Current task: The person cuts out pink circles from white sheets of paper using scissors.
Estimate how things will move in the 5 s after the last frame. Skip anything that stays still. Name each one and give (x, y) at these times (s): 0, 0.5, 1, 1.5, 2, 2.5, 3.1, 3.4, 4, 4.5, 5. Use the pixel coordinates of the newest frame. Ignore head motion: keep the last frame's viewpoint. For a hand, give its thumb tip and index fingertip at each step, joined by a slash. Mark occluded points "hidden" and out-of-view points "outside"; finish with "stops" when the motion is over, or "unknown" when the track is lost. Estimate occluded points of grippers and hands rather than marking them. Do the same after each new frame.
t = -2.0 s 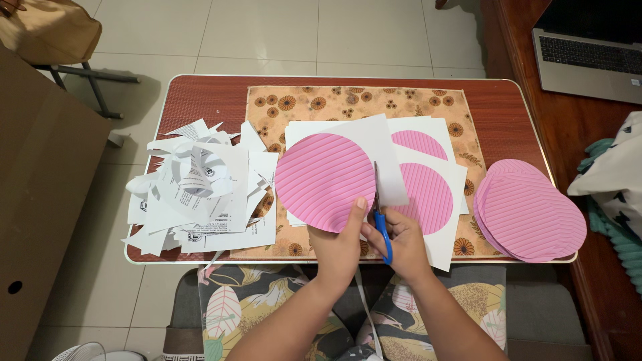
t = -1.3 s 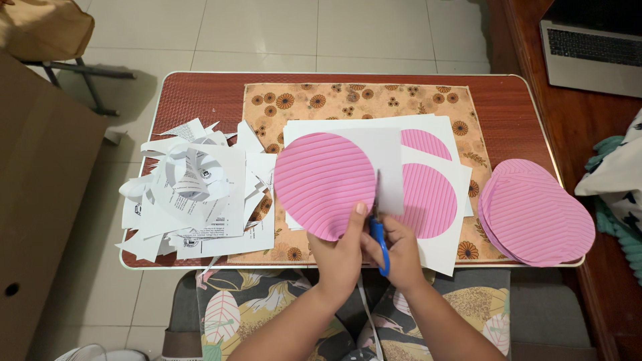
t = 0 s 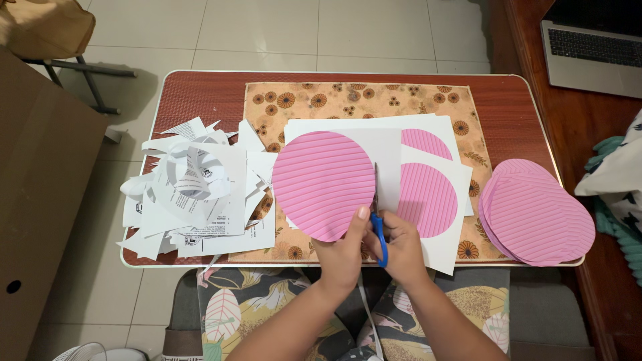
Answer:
blue-handled scissors: (376, 215) (385, 216) (383, 214) (381, 216) (385, 214) (383, 213) (385, 213) (382, 212) (384, 212) (383, 213) (390, 211)
white paper offcut: (384, 153) (399, 163) (398, 164) (395, 169) (401, 173) (398, 175) (401, 179) (397, 180) (399, 187) (396, 190) (404, 188)

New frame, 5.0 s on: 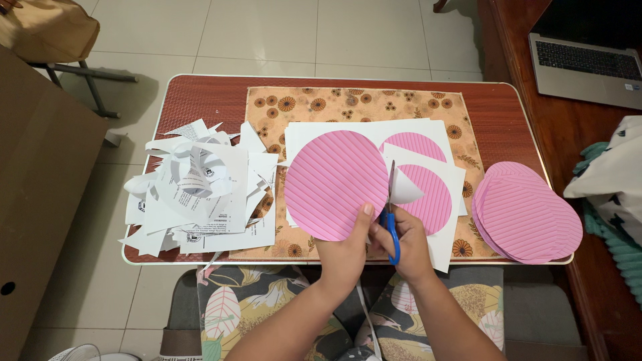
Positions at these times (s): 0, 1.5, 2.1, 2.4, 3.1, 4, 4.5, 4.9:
blue-handled scissors: (389, 212) (381, 213) (383, 213) (382, 212) (384, 211) (383, 209) (378, 211) (375, 215)
pink striped paper circle: (336, 186) (328, 184) (329, 188) (327, 188) (328, 186) (326, 184) (323, 179) (322, 177)
white paper offcut: (403, 189) (392, 184) (393, 184) (391, 182) (391, 176) (376, 202) (366, 218) (366, 218)
left hand: (367, 207)/(363, 207) (363, 204)/(358, 202) (366, 207)/(363, 209) (366, 207)/(362, 208) (364, 209)/(358, 205) (360, 209)/(348, 196) (353, 207)/(342, 194) (349, 203)/(340, 188)
right hand: (372, 225)/(373, 223) (367, 227)/(367, 227) (368, 225)/(369, 227) (368, 226)/(369, 227) (367, 224)/(369, 224) (366, 223)/(370, 227) (362, 223)/(367, 230) (359, 222)/(361, 227)

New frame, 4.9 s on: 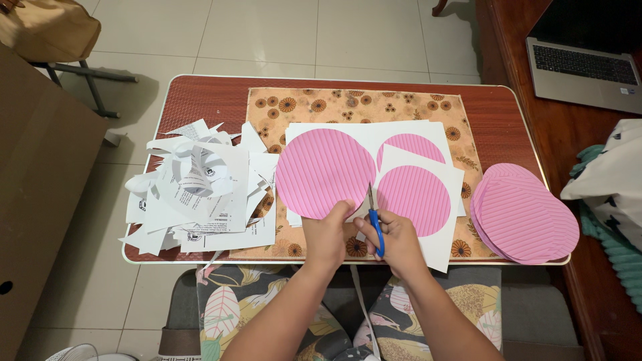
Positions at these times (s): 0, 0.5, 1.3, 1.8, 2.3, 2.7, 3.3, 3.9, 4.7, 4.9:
blue-handled scissors: (373, 215) (398, 200) (541, 250) (487, 241) (364, 257) (314, 237) (244, 230) (322, 223) (419, 234) (423, 234)
pink striped paper circle: (323, 173) (348, 180) (531, 211) (536, 237) stops
white paper offcut: (356, 219) (356, 219) (356, 219) (356, 219) (337, 195) (306, 194) (239, 194) (252, 200) stops
left hand: (348, 202)/(339, 188) (368, 204)/(363, 198) (486, 229)/(469, 203) (458, 225)/(452, 200) (335, 241)/(340, 208) (301, 219)/(313, 209) (224, 237)/(209, 198) (316, 234)/(319, 215) (391, 235)/(369, 197) (376, 233)/(358, 191)
right hand: (358, 222)/(360, 226) (387, 204)/(382, 206) (516, 252)/(516, 249) (468, 248)/(474, 237) (361, 270)/(368, 238) (311, 254)/(317, 219) (251, 241)/(242, 207) (329, 241)/(334, 207) (408, 252)/(426, 224) (408, 251)/(430, 226)

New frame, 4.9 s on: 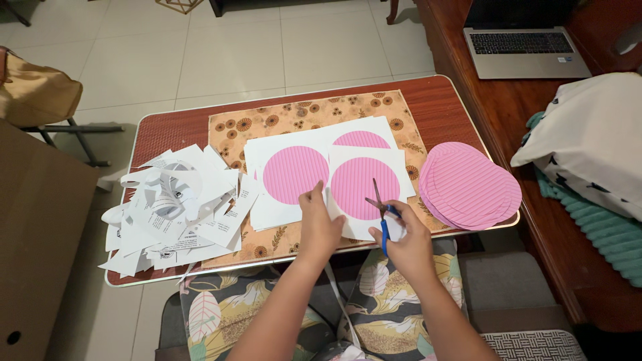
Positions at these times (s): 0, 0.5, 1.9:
blue-handled scissors: (382, 213) (386, 199) (382, 186)
white sheet with one pink circle: (364, 189) (329, 174) (311, 194)
left hand: (340, 218)/(319, 183) (311, 222)/(310, 192) (270, 194)/(265, 184)
right hand: (371, 230)/(387, 204) (369, 209)/(388, 188) (362, 202)/(370, 181)

